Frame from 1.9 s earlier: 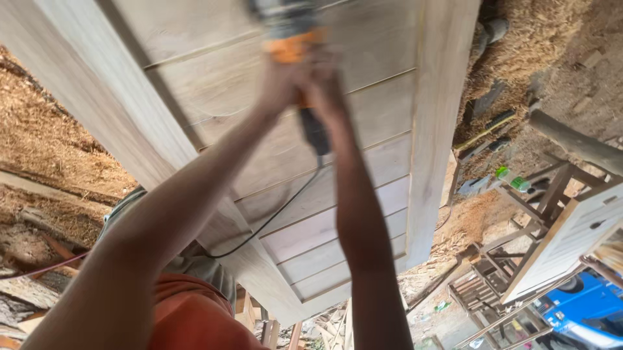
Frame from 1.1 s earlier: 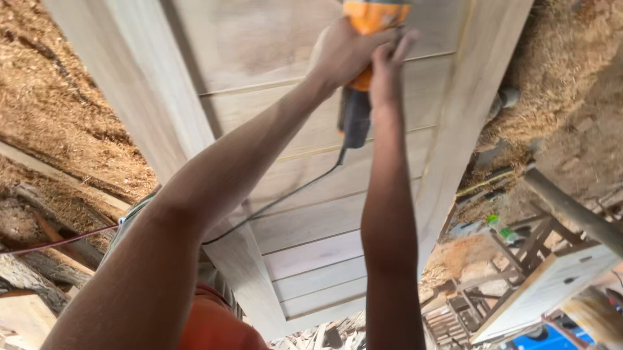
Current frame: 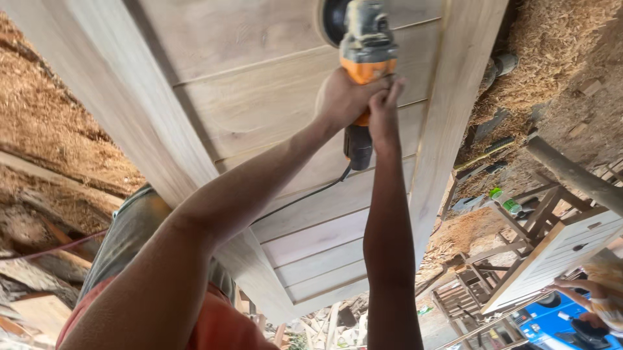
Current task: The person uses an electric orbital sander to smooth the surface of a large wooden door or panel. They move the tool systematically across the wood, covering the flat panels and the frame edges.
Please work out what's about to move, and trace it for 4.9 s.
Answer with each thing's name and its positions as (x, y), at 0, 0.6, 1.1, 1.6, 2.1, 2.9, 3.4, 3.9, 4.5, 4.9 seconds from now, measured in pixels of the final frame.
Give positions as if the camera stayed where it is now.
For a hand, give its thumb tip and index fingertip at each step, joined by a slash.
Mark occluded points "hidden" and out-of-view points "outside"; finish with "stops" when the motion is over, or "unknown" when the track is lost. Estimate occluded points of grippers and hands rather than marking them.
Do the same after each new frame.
orange and grey electric sander: (368, 73) (416, 53) (373, 88) (143, 22) (147, 11) (306, 93) (397, 92) (295, 142) (405, 119) (248, 183)
left hand: (383, 85)/(374, 82) (439, 27)/(420, 33) (390, 99)/(381, 96) (163, 26)/(175, 29) (158, 18)/(171, 33) (301, 109)/(298, 108) (415, 106)/(403, 100) (316, 154)/(317, 145) (421, 140)/(406, 136) (276, 189)/(280, 183)
right hand: (378, 91)/(391, 75) (445, 29)/(440, 15) (381, 101)/(393, 89) (168, 36)/(181, 30) (169, 21)/(184, 28) (302, 110)/(303, 107) (406, 107)/(421, 100) (311, 152)/(312, 140) (406, 137)/(422, 124) (267, 186)/(273, 169)

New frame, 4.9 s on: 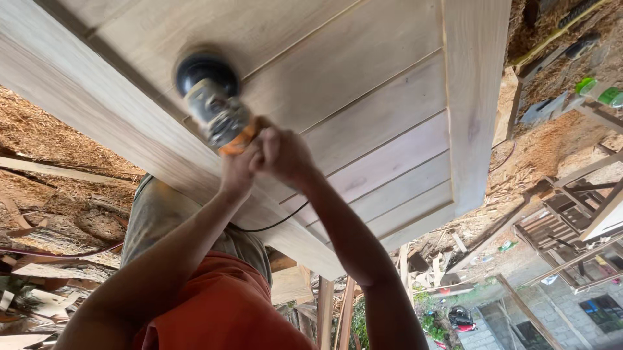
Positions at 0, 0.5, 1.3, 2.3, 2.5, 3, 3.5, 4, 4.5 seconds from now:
orange and grey electric sander: (241, 141) (368, 77) (419, 51) (221, 129) (254, 135) (416, 92) (427, 61) (290, 138) (256, 137)
left hand: (268, 144)/(273, 137) (383, 91)/(375, 83) (441, 67)/(432, 66) (236, 129)/(239, 121) (269, 139)/(270, 129) (434, 103)/(422, 100) (453, 48)/(432, 52) (297, 147)/(295, 135) (256, 143)/(253, 135)
right hand: (267, 146)/(272, 127) (374, 95)/(394, 74) (436, 67)/(448, 52) (243, 135)/(253, 130) (276, 145)/(283, 134) (425, 104)/(434, 93) (448, 50)/(438, 41) (308, 143)/(320, 127) (280, 140)/(286, 130)

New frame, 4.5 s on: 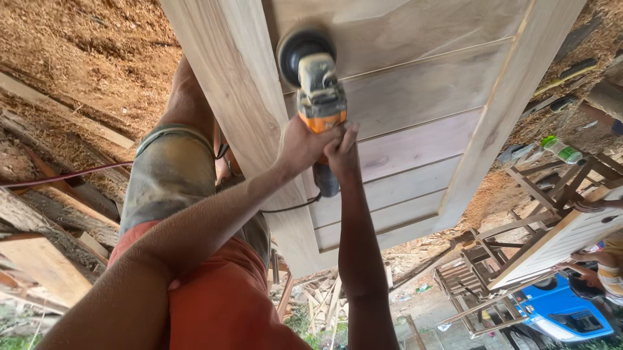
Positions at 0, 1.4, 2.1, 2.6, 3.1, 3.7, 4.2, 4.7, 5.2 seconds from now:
orange and grey electric sander: (323, 122) (422, 132) (478, 115) (372, 135) (398, 97) (483, 100) (499, 99) (428, 133) (366, 125)
left hand: (343, 128)/(334, 119) (446, 152)/(420, 143) (493, 138)/(468, 129) (389, 147)/(386, 137) (413, 113)/(413, 108) (508, 120)/(489, 116) (532, 105)/(514, 101) (461, 147)/(453, 138) (390, 137)/(388, 132)
right hand: (336, 132)/(340, 124) (410, 153)/(408, 147) (471, 135)/(477, 129) (365, 154)/(379, 136) (397, 119)/(405, 106) (481, 118)/(485, 106) (518, 91)/(499, 86) (427, 139)/(438, 129) (369, 142)/(380, 136)

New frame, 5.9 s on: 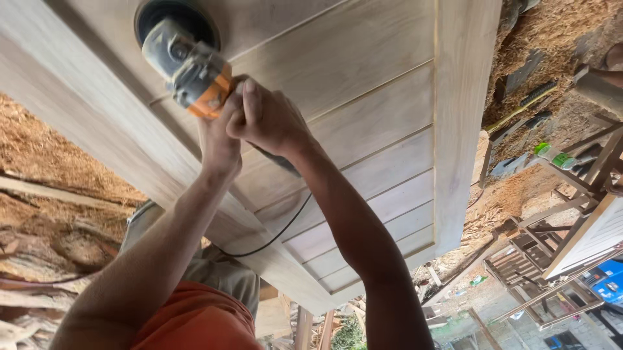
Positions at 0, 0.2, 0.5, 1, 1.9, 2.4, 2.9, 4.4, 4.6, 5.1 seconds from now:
orange and grey electric sander: (213, 97) (308, 56) outside outside (272, 80) (431, 72) (418, 59) (362, 28) (338, 27) (304, 35)
left hand: (246, 101)/(246, 81) (332, 61)/(329, 54) (461, 2)/(444, 5) outside (288, 77)/(284, 69) (456, 86)/(437, 83) (455, 64)/(444, 60) (380, 47)/(371, 49) (348, 47)/(340, 51) (326, 45)/(323, 50)
right hand: (243, 113)/(248, 94) (324, 74)/(337, 62) (453, 13)/outside outside (294, 96)/(301, 87) (444, 86)/(460, 76) (429, 51)/(416, 42) (358, 63)/(351, 59) (320, 73)/(325, 53) (309, 88)/(314, 48)

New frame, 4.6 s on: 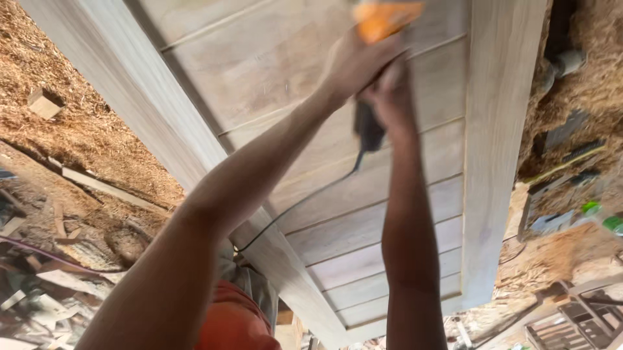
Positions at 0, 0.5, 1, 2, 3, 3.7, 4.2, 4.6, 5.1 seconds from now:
orange and grey electric sander: (386, 21) (348, 28) outside outside outside (393, 87) (316, 141) (472, 125) (360, 173)
left hand: (396, 42)/(385, 48) (374, 36)/(368, 44) outside outside outside (403, 105)/(397, 98) (344, 145)/(340, 141) (493, 142)/(476, 137) (387, 177)/(384, 175)
right hand: (361, 72)/(367, 51) (346, 88)/(356, 45) (464, 16)/(480, 2) outside (273, 48)/outside (377, 120)/(387, 106) (319, 165)/(332, 143) (440, 151)/(461, 133) (355, 190)/(369, 165)

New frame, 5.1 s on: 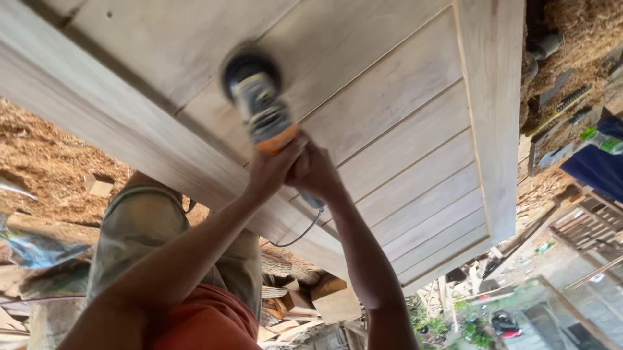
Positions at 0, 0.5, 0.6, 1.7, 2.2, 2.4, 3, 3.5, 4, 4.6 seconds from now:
orange and grey electric sander: (277, 141) (366, 24) (374, 5) (298, 103) (254, 152) (320, 97) (323, 30) (224, 122) (378, 12) (255, 58)
left hand: (303, 136)/(303, 135) (391, 38)/(378, 44) (402, 18)/(388, 24) (323, 109)/(323, 110) (277, 151)/(277, 150) (345, 100)/(344, 101) (349, 41)/(346, 49) (255, 117)/(253, 123) outside/(389, 4) (280, 60)/(282, 74)
right hand: (283, 161)/(294, 127) (344, 78)/(359, 51) (351, 58)/(367, 35) (301, 137)/(312, 103) (272, 173)/(273, 132) (324, 131)/(334, 96) (317, 77)/(332, 48) (243, 156)/(250, 109) (358, 23)/(364, 15) (270, 106)/(275, 62)

